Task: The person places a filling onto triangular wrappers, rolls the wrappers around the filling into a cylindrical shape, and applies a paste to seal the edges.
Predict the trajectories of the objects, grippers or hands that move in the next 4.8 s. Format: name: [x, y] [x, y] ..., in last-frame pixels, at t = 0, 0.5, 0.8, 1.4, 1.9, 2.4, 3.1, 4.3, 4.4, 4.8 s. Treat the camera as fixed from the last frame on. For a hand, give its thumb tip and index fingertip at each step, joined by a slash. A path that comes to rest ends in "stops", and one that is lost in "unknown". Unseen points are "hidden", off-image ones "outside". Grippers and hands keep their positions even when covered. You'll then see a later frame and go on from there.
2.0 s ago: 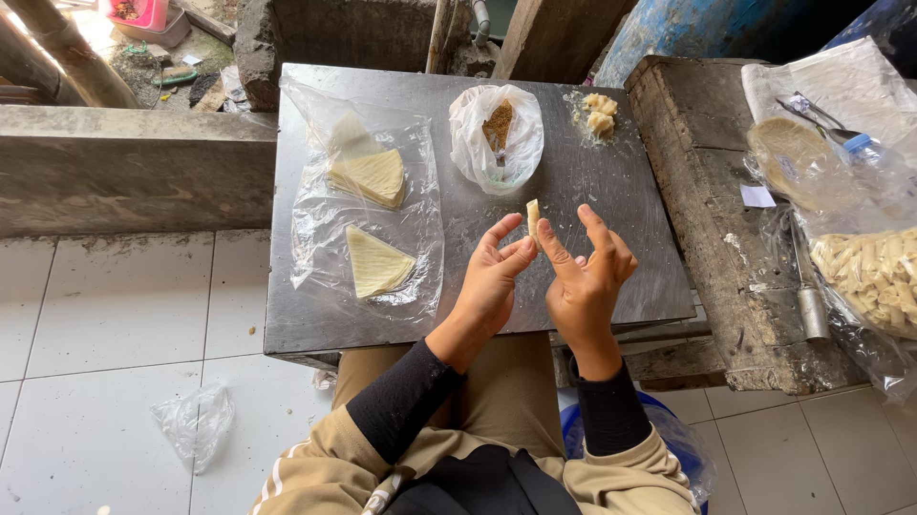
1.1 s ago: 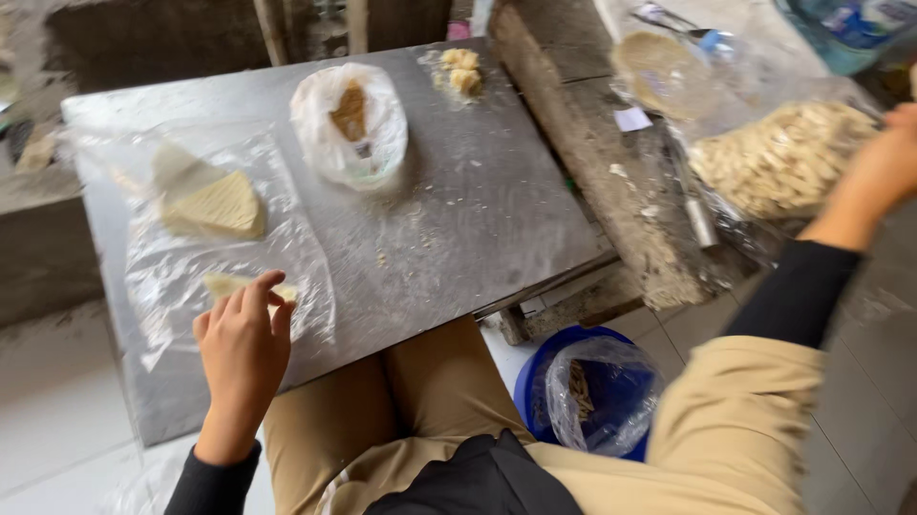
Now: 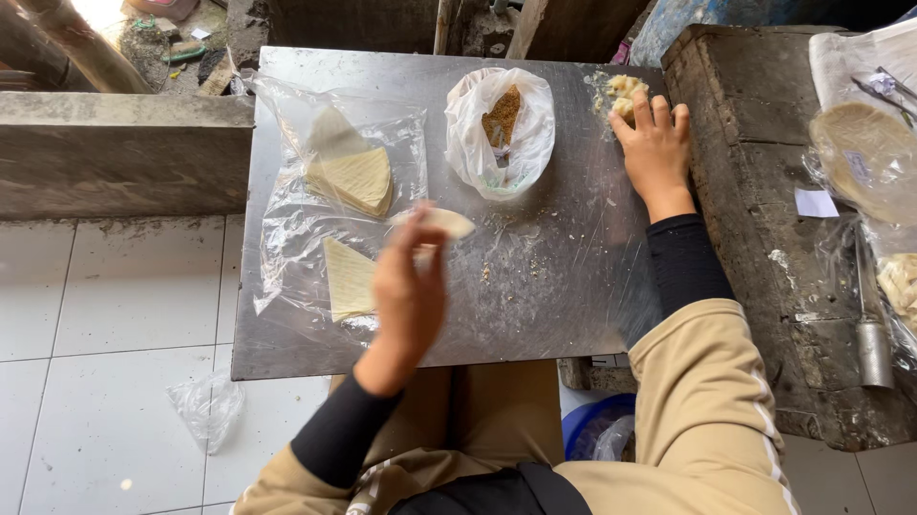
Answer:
triangular pastry wrapper: [437, 223] [499, 269] [500, 281] stops
small paper scoop: [502, 157] [502, 157] [502, 157] [502, 157] [502, 157] hidden hidden [517, 138] [524, 150] [504, 263]
left hand: [437, 242]/[421, 211] [492, 295]/[495, 264] [481, 297]/[479, 266] [480, 300]/[477, 265] [481, 302]/[478, 268] [479, 298]/[475, 264] [482, 298]/[476, 261] [474, 296]/[475, 265] [473, 295]/[475, 264] [473, 292]/[453, 254]
right hand: [632, 129]/[613, 116] [576, 217]/[548, 205] [530, 256]/[497, 246] [543, 258]/[507, 229] [522, 258]/[509, 239] [492, 130]/[512, 105] [507, 100]/[504, 74] [520, 117]/[539, 82] [525, 134]/[545, 98] [509, 246]/[517, 214]

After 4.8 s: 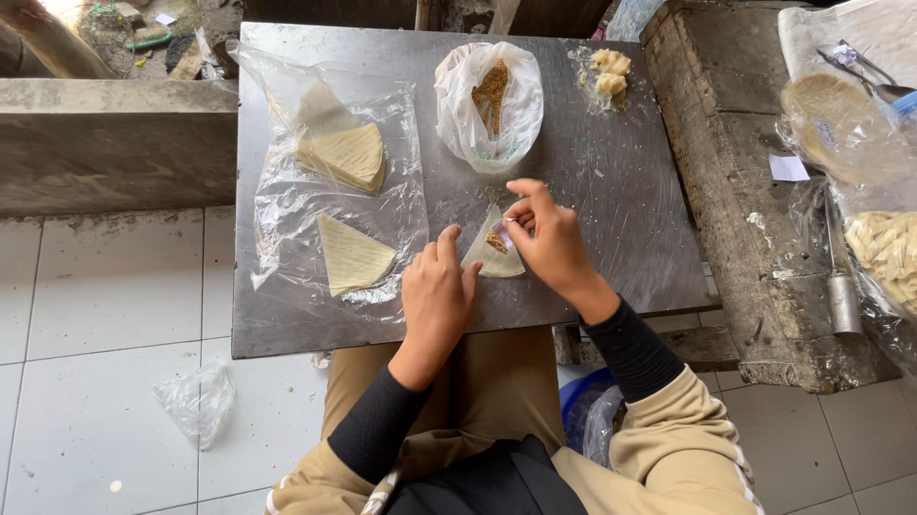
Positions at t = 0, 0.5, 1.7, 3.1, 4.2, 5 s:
triangular pastry wrapper: [493, 248] [493, 248] [500, 242] [495, 234] [493, 226] [496, 242]
small paper scoop: [502, 235] [513, 189] [490, 126] stops
left hand: [474, 262]/[453, 226] [470, 257]/[458, 220] [491, 257]/[493, 231] [483, 243]/[487, 212] [482, 224]/[480, 202] [484, 244]/[487, 223]
right hand: [506, 217]/[513, 185] [522, 176]/[530, 159] [513, 245]/[526, 222] [502, 240]/[507, 204] [500, 227]/[511, 200] [502, 239]/[507, 213]

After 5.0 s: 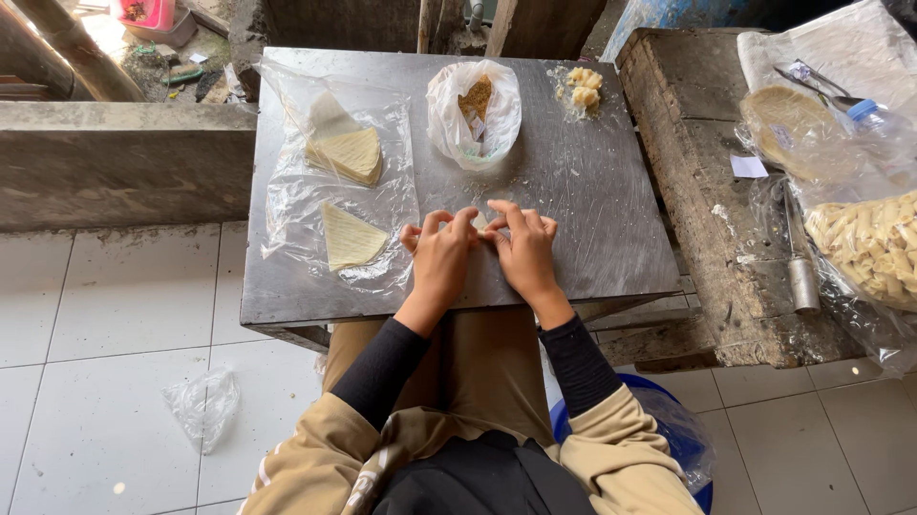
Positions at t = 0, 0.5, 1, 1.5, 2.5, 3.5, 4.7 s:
triangular pastry wrapper: [480, 225] [485, 216] [470, 214] [780, 183] hidden hidden hidden
triangular pastry wrapper: [348, 237] [348, 237] [352, 235] [356, 232] [498, 232] [495, 233] [498, 227]
left hand: [471, 231]/[473, 211] [482, 213]/[459, 175] [373, 203]/[357, 171] [358, 236]/[352, 212] [480, 250]/[476, 218] [481, 249]/[480, 219] [481, 242]/[482, 216]
right hand: [487, 226]/[491, 200] [488, 210]/[504, 180] [470, 221]/[473, 182] [789, 191]/[833, 177] [527, 230]/[497, 203] [505, 214]/[487, 197] [498, 96]/[486, 75]

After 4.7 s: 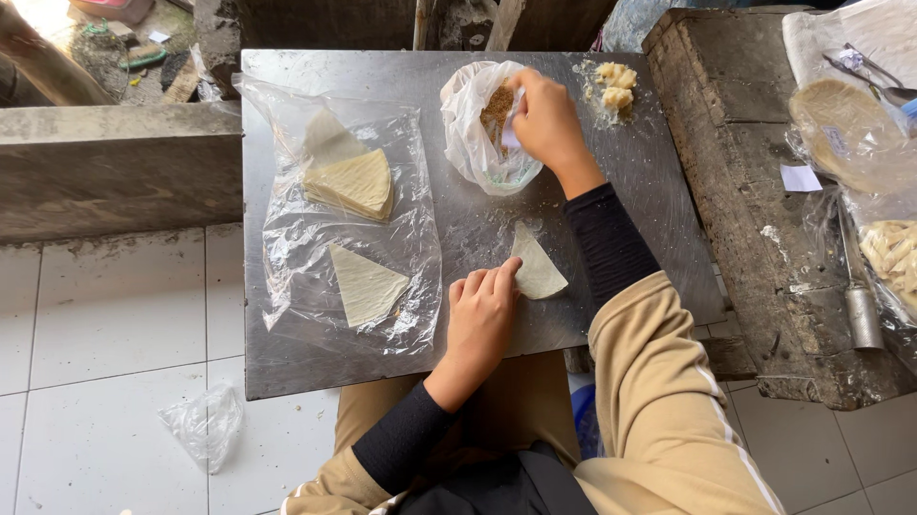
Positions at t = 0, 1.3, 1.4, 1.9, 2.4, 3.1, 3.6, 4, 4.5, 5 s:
small paper scoop: [510, 136] hidden hidden [543, 164] [539, 281] [496, 148] [503, 146] stops
left hand: [514, 288]/[515, 259] [513, 287]/[511, 255] [513, 285]/[508, 253] [515, 289]/[503, 255] [516, 293]/[495, 254] [519, 297]/[506, 251] [523, 285]/[523, 250] [533, 285]/[529, 244] [524, 282]/[532, 249] [523, 269]/[516, 234]
right hand: [525, 111]/[511, 85] [492, 107]/[503, 74] [492, 109]/[507, 75] [547, 150]/[570, 112] [543, 274]/[542, 249] [514, 127]/[530, 87] [572, 279]/[577, 250] [543, 279]/[560, 248] [542, 301]/[549, 249] [529, 270]/[537, 226]

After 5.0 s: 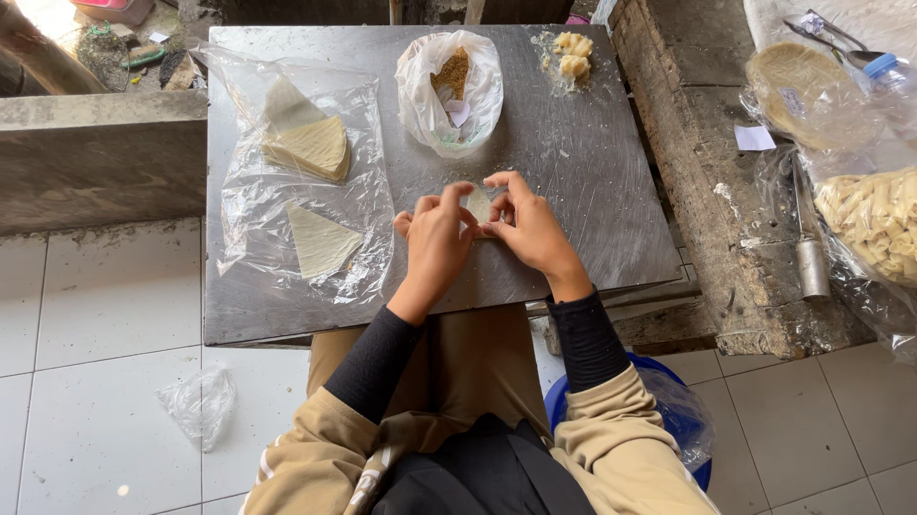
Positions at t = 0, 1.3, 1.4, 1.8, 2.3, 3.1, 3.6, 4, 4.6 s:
triangular pastry wrapper: [480, 212] [486, 209] [486, 204] [479, 205] [476, 194] [902, 145] hidden hidden hidden
triangular pastry wrapper: [319, 242] hidden hidden hidden hidden [339, 223] [498, 229] [474, 248] [481, 250]
left hand: [477, 225]/[468, 190] [475, 212]/[477, 185] [475, 210]/[477, 185] [472, 208]/[451, 172] [445, 175]/[415, 128] [340, 224]/[330, 202] [482, 232]/[491, 205] [455, 257]/[439, 218] [465, 263]/[462, 222]
right hand: [483, 225]/[489, 182] [491, 209]/[497, 174] [490, 211]/[495, 176] [483, 204]/[498, 166] [474, 155]/[492, 128] [905, 158]/outside outside [543, 236]/[504, 209] [504, 230]/[466, 213]

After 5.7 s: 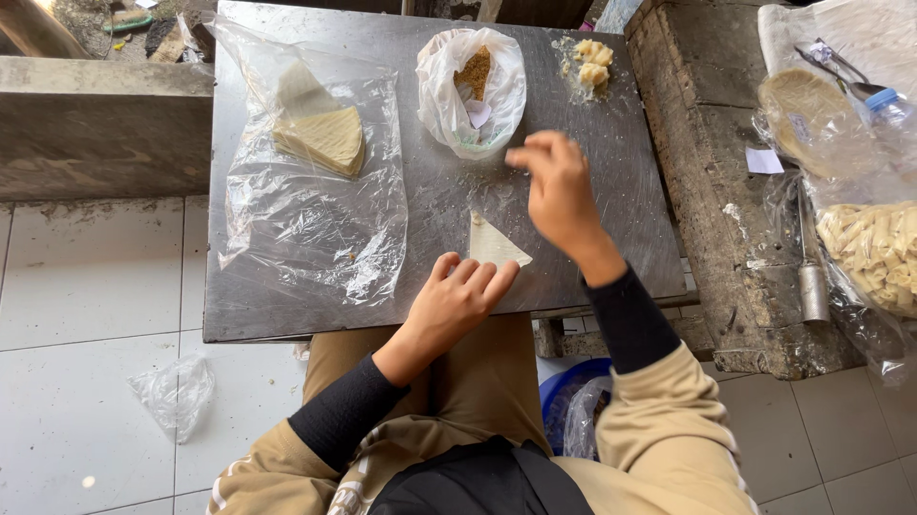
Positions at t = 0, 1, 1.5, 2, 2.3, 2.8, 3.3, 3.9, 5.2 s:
triangular pastry wrapper: [493, 245] [484, 263] stops
small paper scoop: [477, 112] [514, 88] [548, 83] [470, 103] [478, 92] [491, 75] [489, 236] [487, 271] [475, 112]
white plastic bag of filling: [471, 90] [478, 92] [488, 102] [470, 113] stops
left hand: [485, 286]/[510, 259] [446, 95]/[414, 39] [434, 97]/[422, 34] [464, 209]/[477, 184] [468, 271]/[448, 233] [470, 278]/[451, 234] [468, 290]/[444, 249] [457, 288]/[444, 251] [478, 275]/[485, 250]
right hand: [529, 171]/[510, 161] [518, 83]/[522, 76] [548, 68]/[551, 60] [480, 79]/[475, 76] [485, 72]/[482, 72] [494, 69]/[496, 68] [498, 216]/[499, 214] [495, 273]/[492, 262] [509, 276]/[506, 266]

